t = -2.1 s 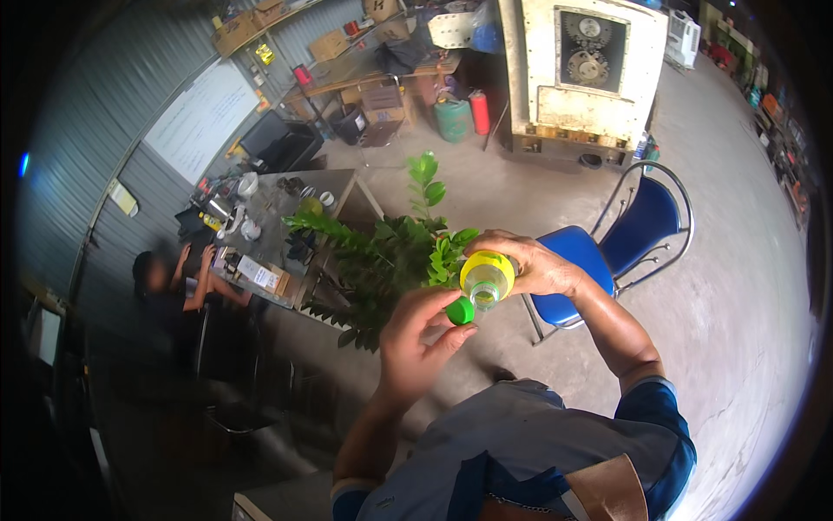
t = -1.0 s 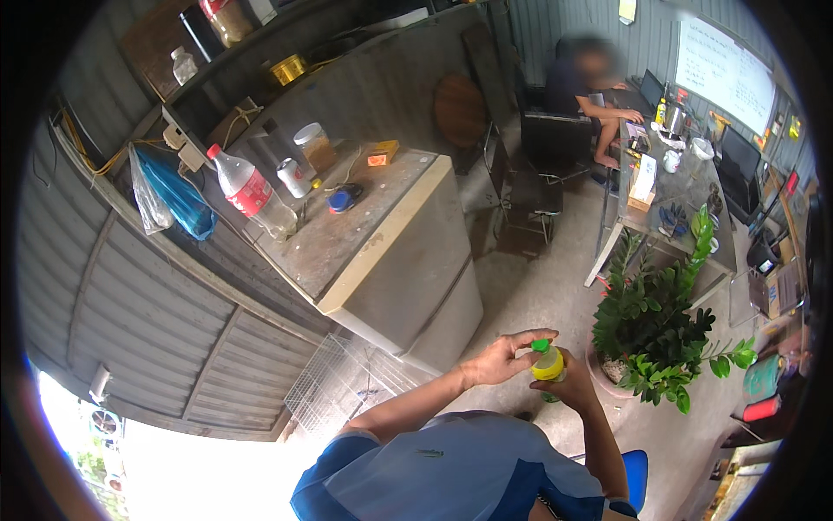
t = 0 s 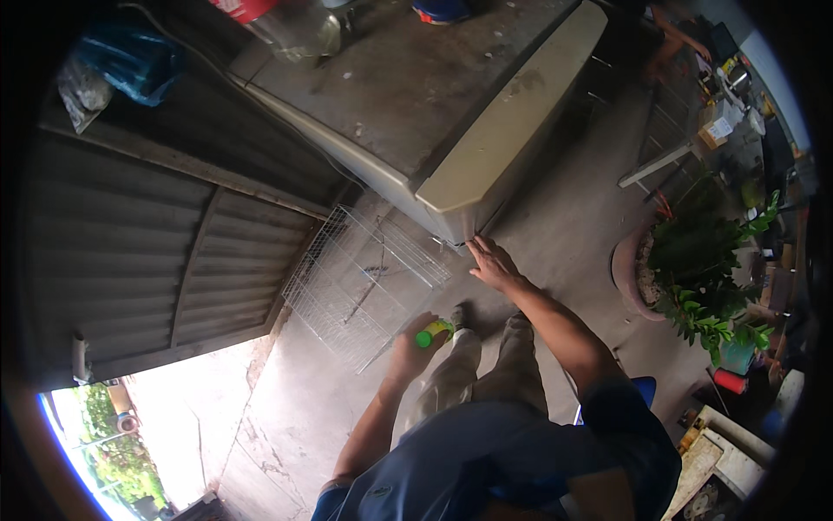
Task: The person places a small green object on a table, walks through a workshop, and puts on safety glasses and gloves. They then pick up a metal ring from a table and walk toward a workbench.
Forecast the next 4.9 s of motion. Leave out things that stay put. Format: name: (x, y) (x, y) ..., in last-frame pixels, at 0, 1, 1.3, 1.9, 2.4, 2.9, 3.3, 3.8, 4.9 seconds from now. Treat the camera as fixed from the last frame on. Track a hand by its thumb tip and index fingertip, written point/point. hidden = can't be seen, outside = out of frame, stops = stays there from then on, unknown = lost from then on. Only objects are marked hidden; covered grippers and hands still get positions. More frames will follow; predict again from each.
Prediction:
plastic bottle with yellow label: (435, 332) (529, 259) (517, 258) hidden hidden hidden hidden hidden hidden
green bottle cap: (423, 339) (519, 258) hidden hidden hidden hidden hidden hidden hidden
lower refrigerator door: (492, 215) (568, 219) (561, 218) (531, 207) (501, 200) stops
left hand: (445, 336)/(435, 318) (530, 255)/(514, 252) (530, 256)/(518, 253) (463, 312)/(454, 317) (398, 335)/(398, 332) (479, 287)/(471, 283) (609, 328)/(599, 320) (609, 342)/(604, 333) (573, 363)/(569, 358)
right hand: (472, 273)/(470, 240) (608, 279)/(624, 256) (594, 291)/(617, 265) (505, 298)/(536, 276) (453, 277)/(468, 253) (535, 405)/(532, 406) (536, 405)/(530, 405) (577, 419)/(571, 416) (479, 430)/(477, 424)

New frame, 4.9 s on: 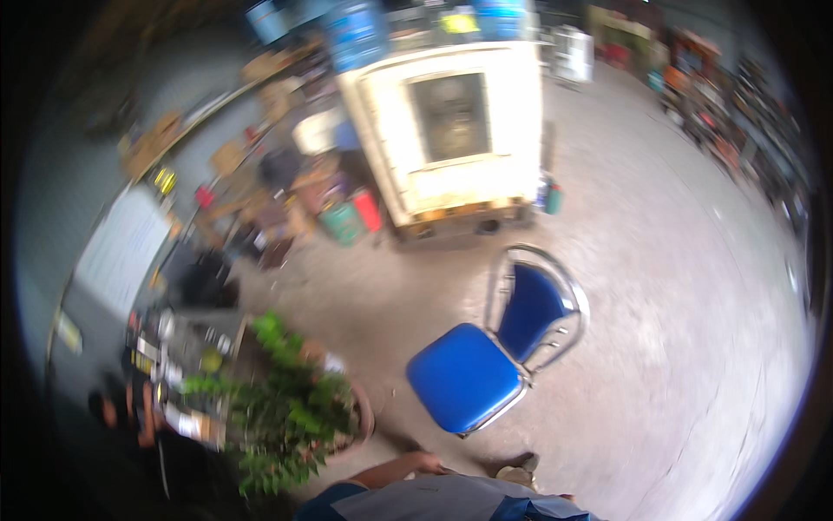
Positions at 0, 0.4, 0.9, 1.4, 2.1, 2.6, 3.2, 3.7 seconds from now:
left hand: (443, 475)/(444, 471) (535, 455)/(535, 446) (631, 370)/(627, 362) (609, 292)/(600, 292) (600, 257)/(585, 260) (610, 284)/(597, 286) (583, 292)/(573, 295) (595, 225)/(588, 231)
right hand: (557, 488)/(554, 491) (619, 510)/(613, 512) (654, 418)/(650, 422) (642, 291)/(640, 295) (599, 254)/(600, 257) (594, 285)/(592, 289) (657, 301)/(657, 310) (660, 266)/(659, 270)

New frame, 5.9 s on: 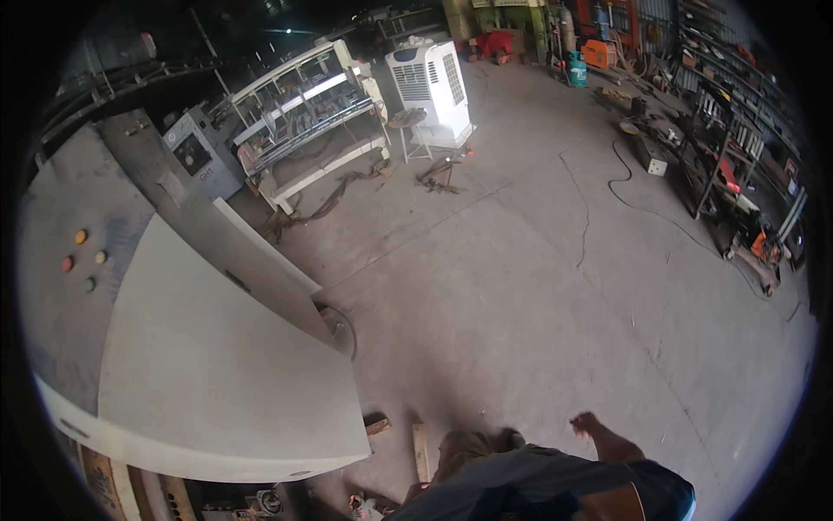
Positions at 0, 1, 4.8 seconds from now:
left hand: (432, 483)/(435, 480) (410, 247)/(409, 249) unknown
right hand: (568, 426)/(575, 430) (511, 255)/(511, 258) (477, 152)/(478, 152)

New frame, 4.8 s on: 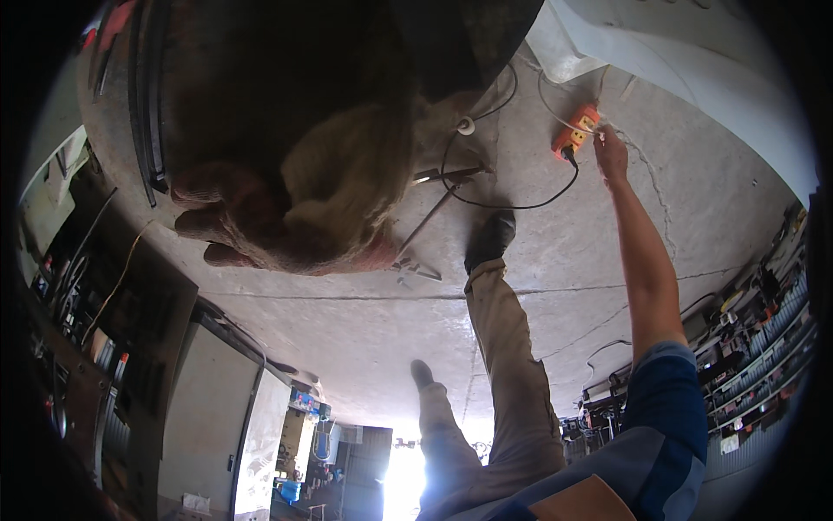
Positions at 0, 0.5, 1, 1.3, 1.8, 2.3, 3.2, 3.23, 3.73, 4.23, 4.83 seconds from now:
right hand: (595, 133)/(598, 129) (592, 128)/(595, 122) (590, 251)/(609, 230) (576, 304)/(585, 287) (555, 425)/(563, 412) (437, 425)/(439, 425) (210, 296)/(229, 300) (205, 291)/(225, 292) (193, 303)/(203, 303) (172, 311)/(187, 307) (168, 292)/(183, 289)

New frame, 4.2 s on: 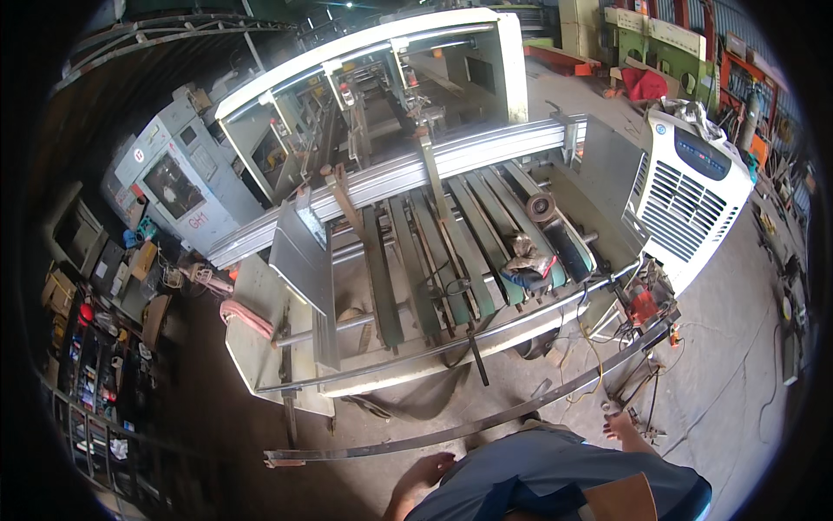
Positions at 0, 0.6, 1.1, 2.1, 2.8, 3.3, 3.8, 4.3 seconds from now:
left hand: (456, 461)/(453, 456) outside outside outside (442, 411)/(425, 398) (443, 410)/(432, 408) (447, 412)/(433, 412) (442, 406)/(436, 406)
right hand: (603, 417)/(604, 422) (597, 412)/(597, 417) (586, 417)/(587, 424) (591, 410)/(591, 416) (592, 418)/(593, 425) stops

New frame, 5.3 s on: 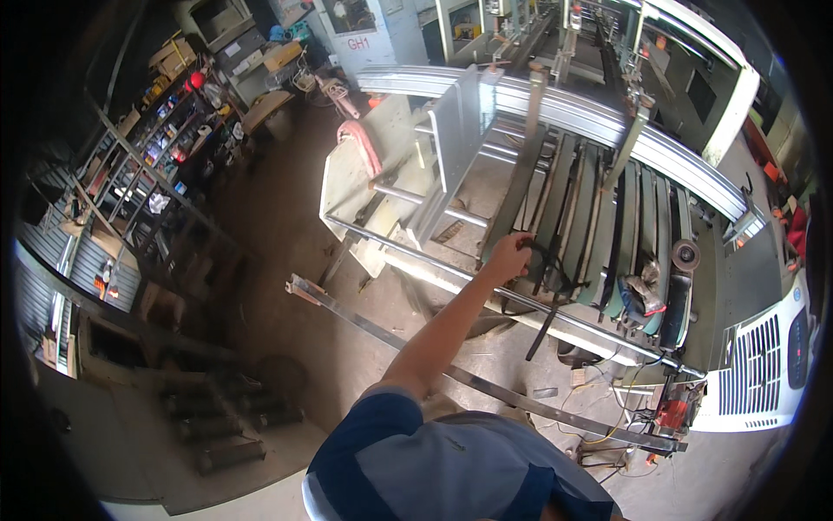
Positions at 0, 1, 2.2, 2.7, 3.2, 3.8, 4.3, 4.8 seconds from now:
black-framed safety glasses: (547, 264) (303, 340) (305, 302) (306, 281) (315, 209) (354, 201) (346, 197) (343, 201)
pink towel: (361, 143) (376, 149) (349, 105) (354, 155) (355, 153) (353, 148) stops
left hand: (528, 252)/(529, 245) (272, 336)/(282, 342) (281, 293)/(291, 297) (285, 269)/(294, 274) (304, 195)/(307, 193) (351, 170)/(365, 176) (338, 170)/(359, 178) (335, 172)/(352, 181)
right hand: (562, 444)/(560, 447) (386, 176)/(383, 183) (353, 68)/(355, 68) (385, 198)/(385, 200) (373, 186)/(375, 179) (353, 191)/(352, 178) (341, 184)/(346, 176) (345, 192)/(343, 183)

